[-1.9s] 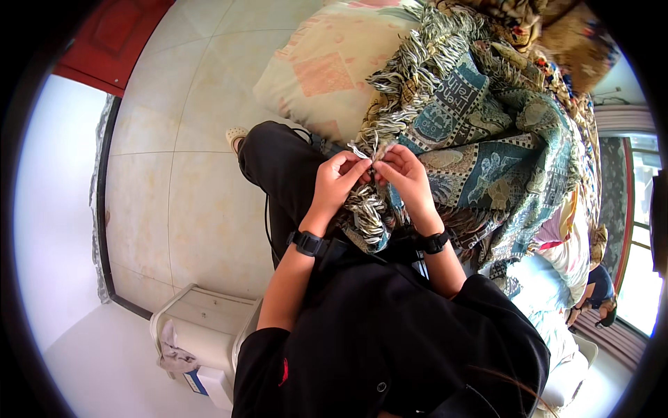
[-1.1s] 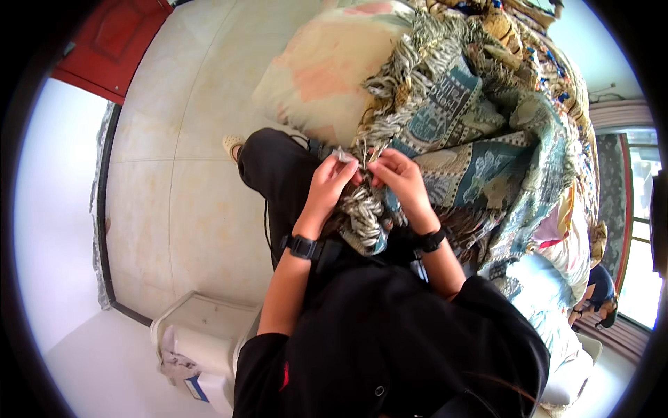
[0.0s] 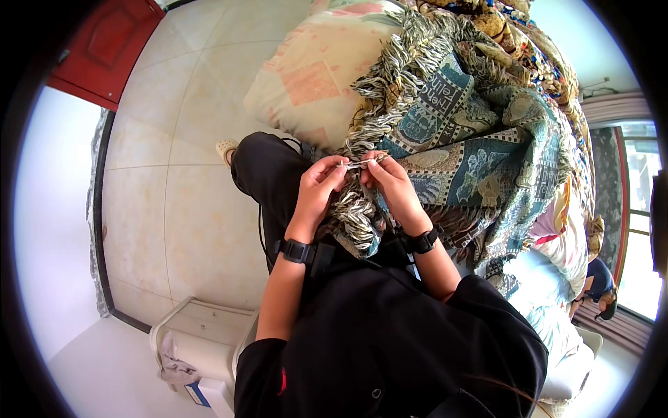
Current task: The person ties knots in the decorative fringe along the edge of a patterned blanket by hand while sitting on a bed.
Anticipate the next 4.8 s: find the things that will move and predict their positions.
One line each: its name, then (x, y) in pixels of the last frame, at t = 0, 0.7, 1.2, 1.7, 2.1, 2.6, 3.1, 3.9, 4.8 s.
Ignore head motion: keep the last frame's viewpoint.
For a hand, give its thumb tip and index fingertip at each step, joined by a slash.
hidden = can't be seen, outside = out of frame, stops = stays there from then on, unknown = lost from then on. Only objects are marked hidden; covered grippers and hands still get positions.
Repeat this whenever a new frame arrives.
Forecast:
left hand: (342, 165)/(347, 158) (341, 167)/(341, 161) (343, 168)/(345, 156) (333, 164)/(338, 153) (351, 167)/(349, 157) (346, 164)/(348, 162) (342, 166)/(347, 163) (341, 161)/(349, 174) (309, 151)/(314, 172)
right hand: (372, 158)/(363, 158) (372, 155)/(367, 156) (377, 147)/(365, 138) (359, 178)/(365, 163) (356, 164)/(358, 158) (360, 165)/(361, 163) (352, 168)/(353, 162) (365, 161)/(363, 168) (386, 151)/(376, 149)

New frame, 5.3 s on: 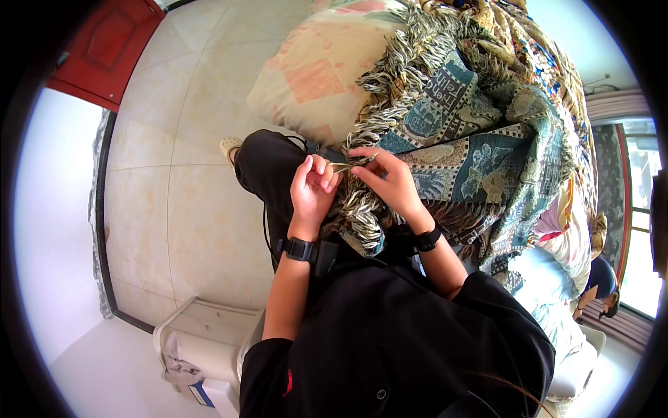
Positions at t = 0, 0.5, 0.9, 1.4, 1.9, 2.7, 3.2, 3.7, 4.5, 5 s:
left hand: (307, 154)/(318, 172) (299, 159)/(307, 135) (352, 159)/(350, 148) (353, 159)/(347, 145) (354, 161)/(357, 157) (336, 153)/(348, 155) (345, 156)/(353, 143) (352, 166)/(356, 139) (336, 156)/(328, 133) (354, 157)/(355, 159)
right hand: (357, 171)/(354, 151) (355, 164)/(354, 153) (358, 159)/(358, 150) (360, 157)/(365, 151) (364, 154)/(367, 145) (360, 157)/(355, 150) (356, 162)/(356, 154) (357, 160)/(356, 155) (356, 160)/(354, 152) (358, 162)/(363, 148)

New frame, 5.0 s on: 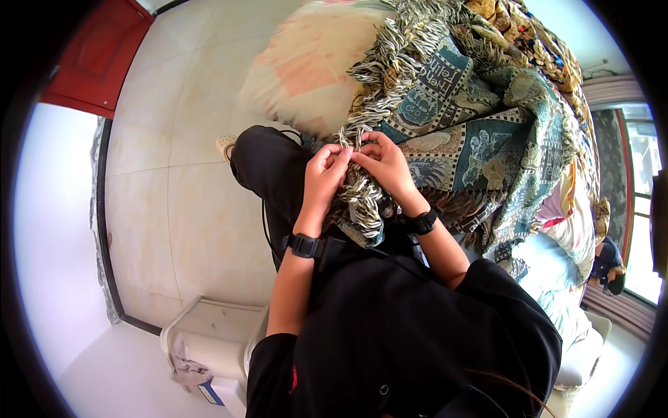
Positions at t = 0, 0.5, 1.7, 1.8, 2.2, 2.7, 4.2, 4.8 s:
left hand: (349, 148)/(350, 151) (347, 149)/(347, 156) (339, 148)/(345, 147) (338, 148)/(345, 147) (338, 147)/(344, 147) (336, 151)/(342, 143) (347, 151)/(347, 150) (345, 150)/(346, 147)
right hand: (354, 152)/(358, 138) (357, 147)/(363, 132) (359, 156)/(360, 143) (356, 154)/(357, 142) (371, 133)/(359, 132) (351, 155)/(353, 149) (357, 148)/(358, 148) (360, 146)/(358, 146)

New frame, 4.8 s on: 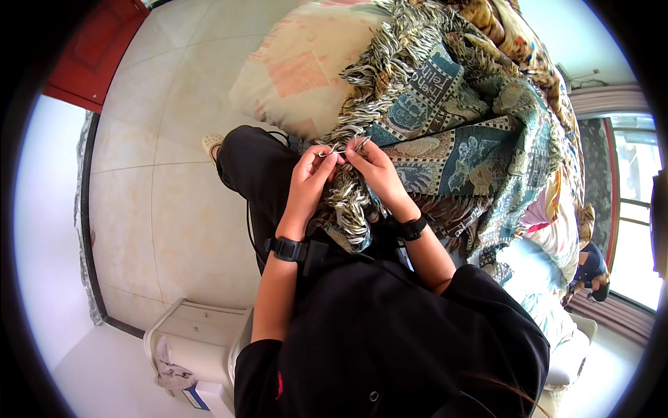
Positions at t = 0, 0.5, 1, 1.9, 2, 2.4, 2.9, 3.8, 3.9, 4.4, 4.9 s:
left hand: (333, 153)/(335, 150) (328, 150)/(335, 166) (332, 155)/(324, 127) (336, 158)/(330, 151) (335, 157)/(328, 153) (323, 156)/(316, 152) (345, 166)/(344, 156) (326, 152)/(341, 145) (326, 153)/(341, 148) (342, 168)/(348, 156) (332, 162)/(337, 153)
right hand: (348, 149)/(346, 149) (349, 149)/(345, 149) (351, 150)/(344, 150) (350, 153)/(352, 162) (354, 151)/(356, 160) (362, 146)/(372, 148) (359, 147)/(350, 146) (348, 151)/(341, 146) (353, 149)/(344, 145) (353, 154)/(340, 148) (353, 154)/(344, 146)

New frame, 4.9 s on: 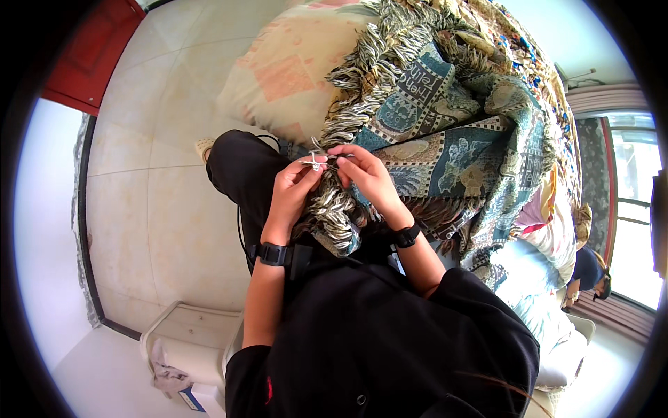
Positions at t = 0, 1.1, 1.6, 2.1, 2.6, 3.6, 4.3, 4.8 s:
left hand: (318, 166)/(324, 157) (325, 168)/(322, 157) (347, 180)/(343, 179) (348, 181)/(342, 185) (348, 179)/(342, 176) (334, 173)/(341, 179) (345, 182)/(347, 180) (341, 183)/(346, 183)
right hand: (339, 158)/(331, 150) (360, 174)/(354, 178) (370, 186)/(369, 189) (361, 193)/(355, 189) (371, 169)/(365, 153) (349, 184)/(351, 176) (375, 194)/(360, 190) (346, 220)/(345, 214)

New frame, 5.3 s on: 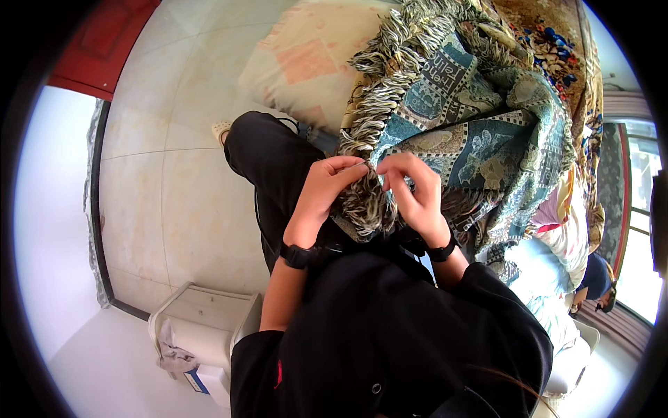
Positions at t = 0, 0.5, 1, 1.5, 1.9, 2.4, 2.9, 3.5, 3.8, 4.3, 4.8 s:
left hand: (365, 166)/(367, 162) (355, 156)/(364, 161) (361, 161)/(368, 164) (366, 168)/(365, 161) (361, 169)/(359, 160) (356, 172)/(353, 162) (347, 166)/(348, 159) (346, 159)/(349, 153) (357, 181)/(362, 171) (354, 181)/(360, 172) (309, 155)/(315, 137)
right hand: (388, 173)/(381, 166) (365, 172)/(369, 167) (368, 171)/(370, 174) (386, 166)/(383, 167) (378, 162)/(377, 149) (370, 166)/(367, 163) (361, 160)/(361, 155) (359, 161)/(350, 160) (361, 159)/(352, 162) (368, 157)/(355, 165) (362, 160)/(349, 158)

